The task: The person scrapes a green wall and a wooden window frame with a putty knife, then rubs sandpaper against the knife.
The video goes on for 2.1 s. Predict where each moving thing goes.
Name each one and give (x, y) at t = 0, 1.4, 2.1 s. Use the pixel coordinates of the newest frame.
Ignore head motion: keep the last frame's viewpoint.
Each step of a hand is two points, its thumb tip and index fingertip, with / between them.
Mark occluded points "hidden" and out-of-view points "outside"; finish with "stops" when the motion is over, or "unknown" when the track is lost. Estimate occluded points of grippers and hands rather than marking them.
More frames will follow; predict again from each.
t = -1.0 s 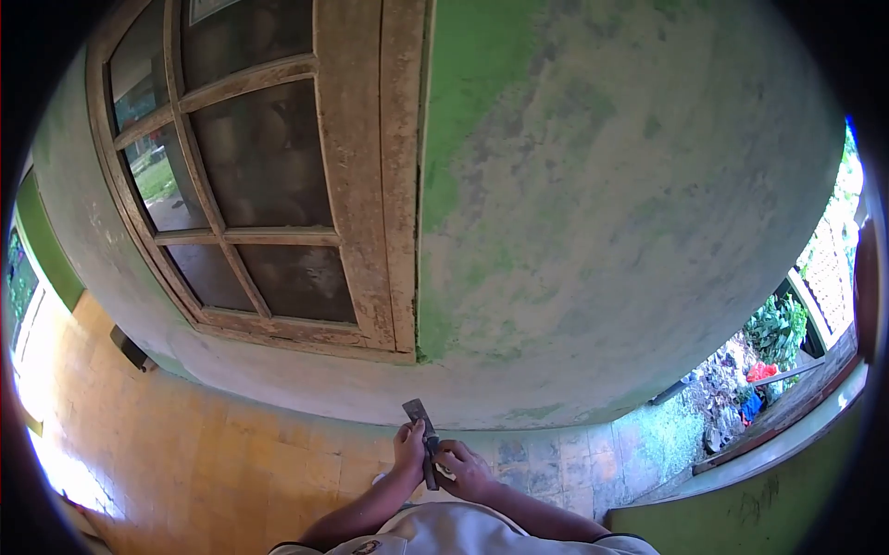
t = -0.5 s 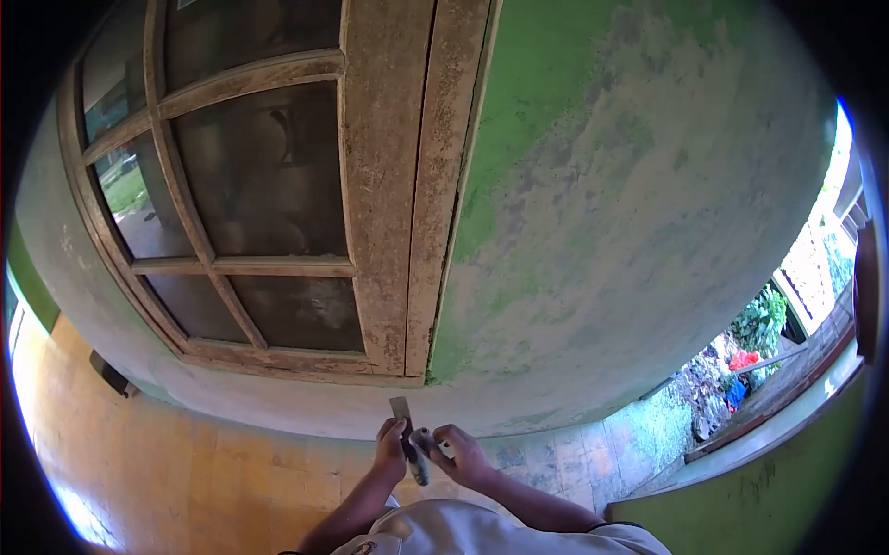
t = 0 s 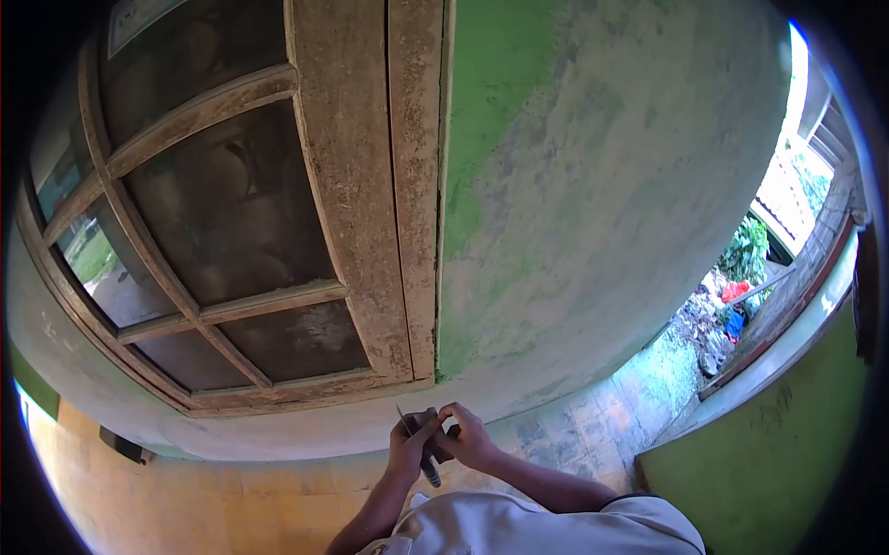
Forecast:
metal putty knife: (420, 447) (389, 476) (452, 519)
brown sandpaper piece: (439, 438) (431, 451) (489, 497)
left hand: (432, 419)/(428, 419) (397, 449)/(412, 449) (468, 508)/(466, 501)
right hand: (439, 431)/(444, 414) (429, 460)/(428, 452) (503, 497)/(493, 482)

